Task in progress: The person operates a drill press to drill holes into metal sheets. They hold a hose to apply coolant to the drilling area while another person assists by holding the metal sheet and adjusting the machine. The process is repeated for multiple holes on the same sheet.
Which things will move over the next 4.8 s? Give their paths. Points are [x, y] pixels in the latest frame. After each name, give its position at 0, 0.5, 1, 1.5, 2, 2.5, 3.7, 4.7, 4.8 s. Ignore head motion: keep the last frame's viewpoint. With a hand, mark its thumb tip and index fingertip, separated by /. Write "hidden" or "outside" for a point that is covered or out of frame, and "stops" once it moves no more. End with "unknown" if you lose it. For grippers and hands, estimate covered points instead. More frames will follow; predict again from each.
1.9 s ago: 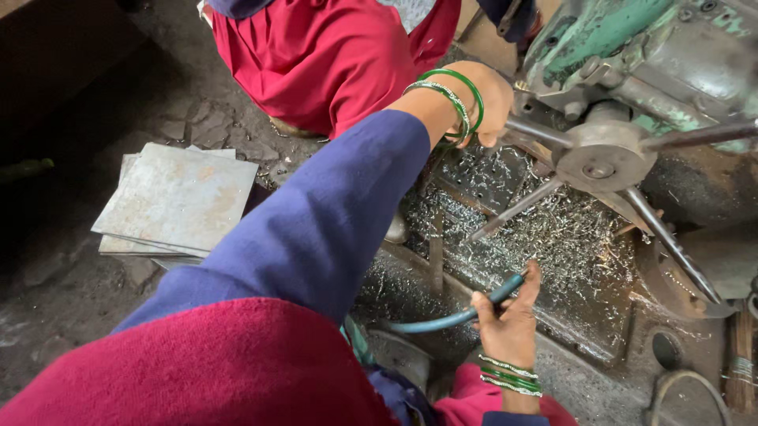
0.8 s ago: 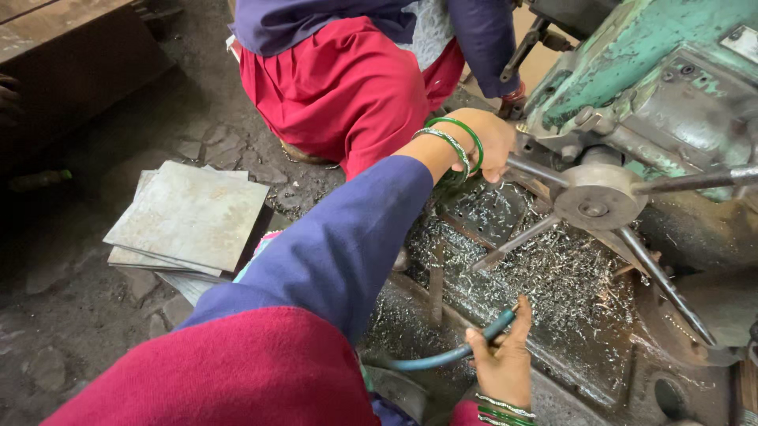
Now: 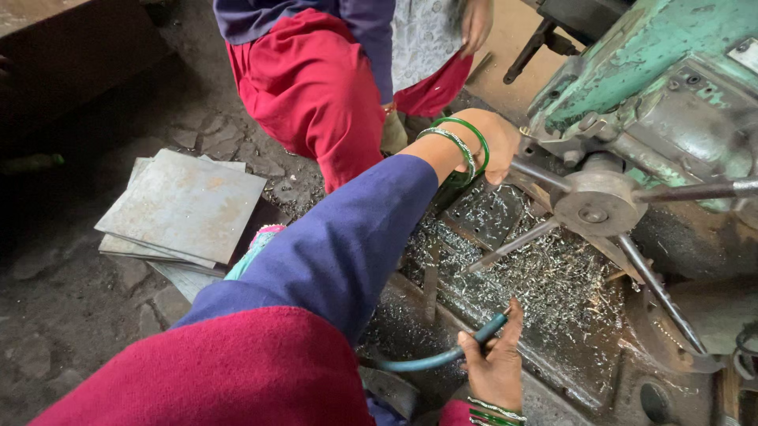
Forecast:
left hand: [487, 180]/[489, 177] [484, 178]/[486, 174] [485, 182]/[479, 174] stops

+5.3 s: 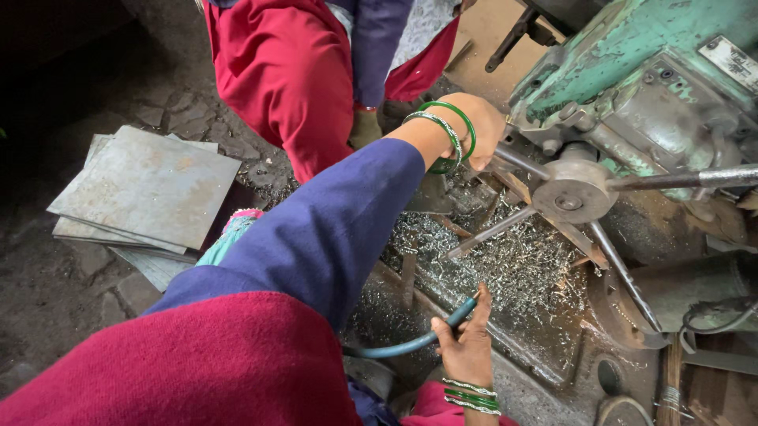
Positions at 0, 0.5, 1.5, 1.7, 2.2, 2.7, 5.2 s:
left hand: [468, 164]/[463, 155] [470, 164]/[461, 155] [477, 165]/[474, 161] [476, 164]/[474, 162] [471, 159]/[473, 155] [469, 160]/[468, 155] [487, 143]/[480, 137]

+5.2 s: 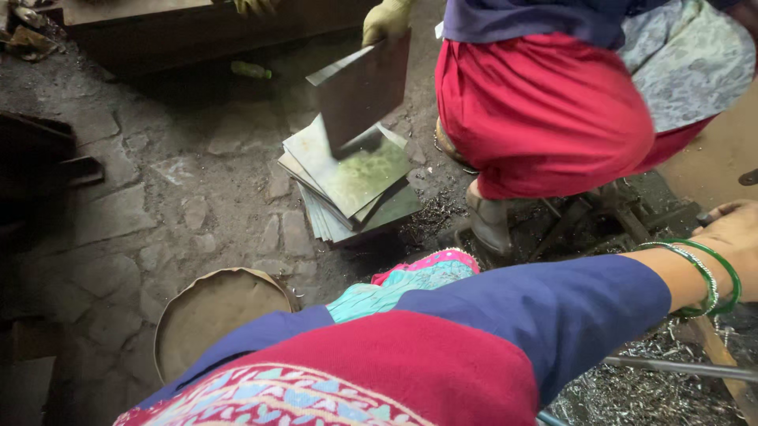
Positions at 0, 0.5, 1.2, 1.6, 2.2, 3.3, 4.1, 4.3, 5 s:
blue coolant hose: hidden [545, 416] outside outside outside outside stops
left hand: [730, 267]/[723, 256] outside outside outside outside outside stops

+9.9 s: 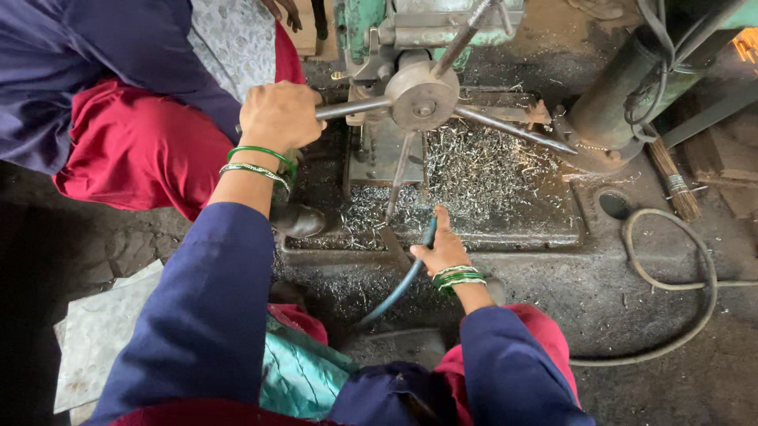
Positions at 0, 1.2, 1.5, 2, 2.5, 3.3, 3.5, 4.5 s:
blue coolant hose: [400, 288] [399, 284] [399, 285] [400, 285] [399, 285] [391, 284] [386, 269] [404, 308]
left hand: [319, 122]/[312, 113] [308, 116]/[311, 111] [310, 115]/[311, 111] [312, 117]/[311, 112] [310, 118]/[310, 112] [309, 115]/[310, 109] [308, 117]/[310, 113] [325, 107]/[326, 106]
right hand: [416, 250]/[444, 206] [412, 251]/[440, 206] [413, 250]/[443, 206] [413, 251]/[444, 206] [412, 250]/[443, 206] [400, 254]/[418, 224] [399, 238]/[416, 211] [405, 283]/[431, 233]

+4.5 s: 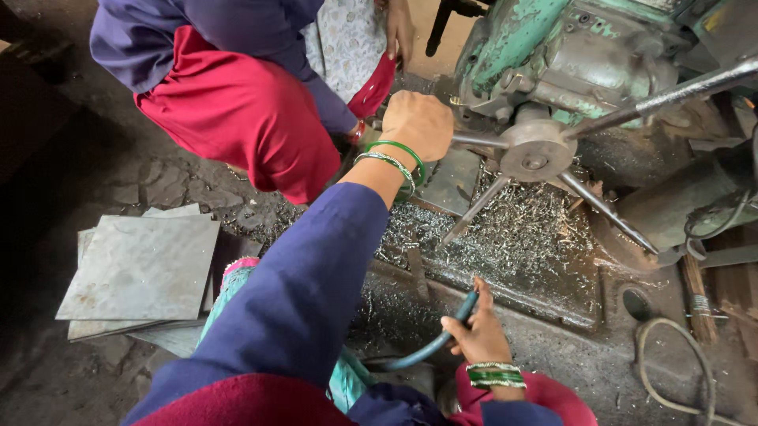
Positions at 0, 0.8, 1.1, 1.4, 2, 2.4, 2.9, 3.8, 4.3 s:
left hand: [435, 130]/[432, 128] [423, 137]/[422, 131] [425, 139]/[427, 132] [426, 138]/[429, 131] [431, 143]/[430, 135] [431, 145]/[429, 138] [432, 141]/[434, 132] stops

